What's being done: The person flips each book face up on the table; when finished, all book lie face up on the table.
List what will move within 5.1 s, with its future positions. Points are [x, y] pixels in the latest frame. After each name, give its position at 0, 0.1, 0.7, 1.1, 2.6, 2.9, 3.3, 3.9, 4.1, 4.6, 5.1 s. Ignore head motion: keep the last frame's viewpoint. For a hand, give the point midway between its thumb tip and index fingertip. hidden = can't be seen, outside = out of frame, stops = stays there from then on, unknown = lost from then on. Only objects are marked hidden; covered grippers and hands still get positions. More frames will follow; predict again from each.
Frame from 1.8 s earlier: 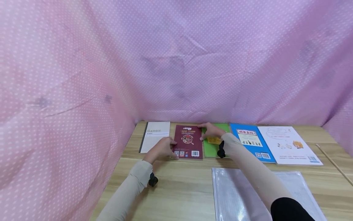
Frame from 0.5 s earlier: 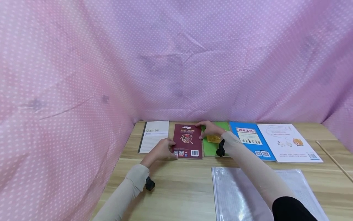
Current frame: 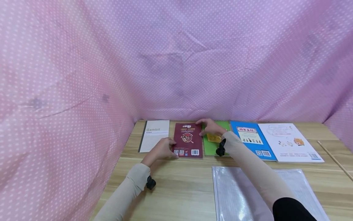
right hand: [197, 130] [197, 129] [199, 123] [198, 123] [197, 120] [197, 120] [196, 121] [195, 121] stops

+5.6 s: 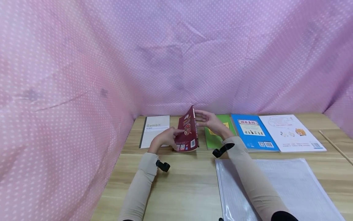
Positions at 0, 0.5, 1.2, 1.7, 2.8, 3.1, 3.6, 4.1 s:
maroon illustrated book: [187, 130] [185, 129] [183, 128] [181, 128] [180, 128] [180, 127] [176, 127] [174, 129]
left hand: [181, 141] [180, 140] [183, 131] [182, 122] [179, 120] [176, 119] [169, 120] [163, 122]
right hand: [195, 118] [192, 118] [189, 118] [186, 119] [182, 123] [182, 125] [179, 129] [175, 131]

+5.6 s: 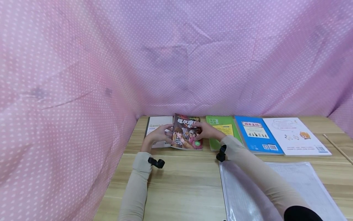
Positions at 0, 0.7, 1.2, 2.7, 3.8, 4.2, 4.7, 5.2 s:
left hand: [172, 135] [174, 137] [174, 137] [175, 139] [178, 135] [189, 134] [207, 134] [212, 139]
right hand: [192, 133] [194, 133] [196, 132] [196, 132] [196, 132] [207, 123] [223, 116] [232, 118]

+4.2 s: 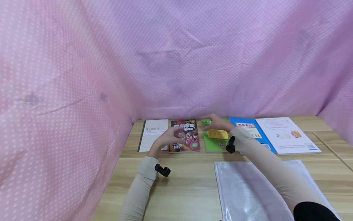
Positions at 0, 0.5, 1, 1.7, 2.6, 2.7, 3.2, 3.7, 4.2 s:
left hand: [184, 136] [202, 135] [207, 140] [207, 142] stops
right hand: [201, 125] [216, 118] [225, 120] [224, 122] [224, 122] [224, 122] [224, 123] [223, 122] [224, 119]

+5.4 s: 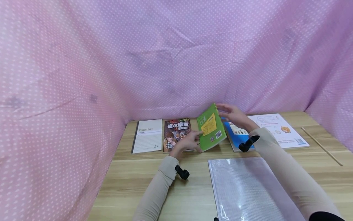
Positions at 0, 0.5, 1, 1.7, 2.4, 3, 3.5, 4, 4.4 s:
green book: [211, 127] [207, 126] [202, 126] [195, 128] [194, 128] [193, 128] [193, 128] [196, 129] [198, 129]
left hand: [203, 143] [204, 137] [200, 125] [189, 120] [187, 121] [186, 123] [183, 125] [184, 127] [186, 129]
right hand: [217, 110] [212, 112] [202, 118] [192, 123] [194, 124] [195, 125] [196, 125] [199, 125] [202, 126]

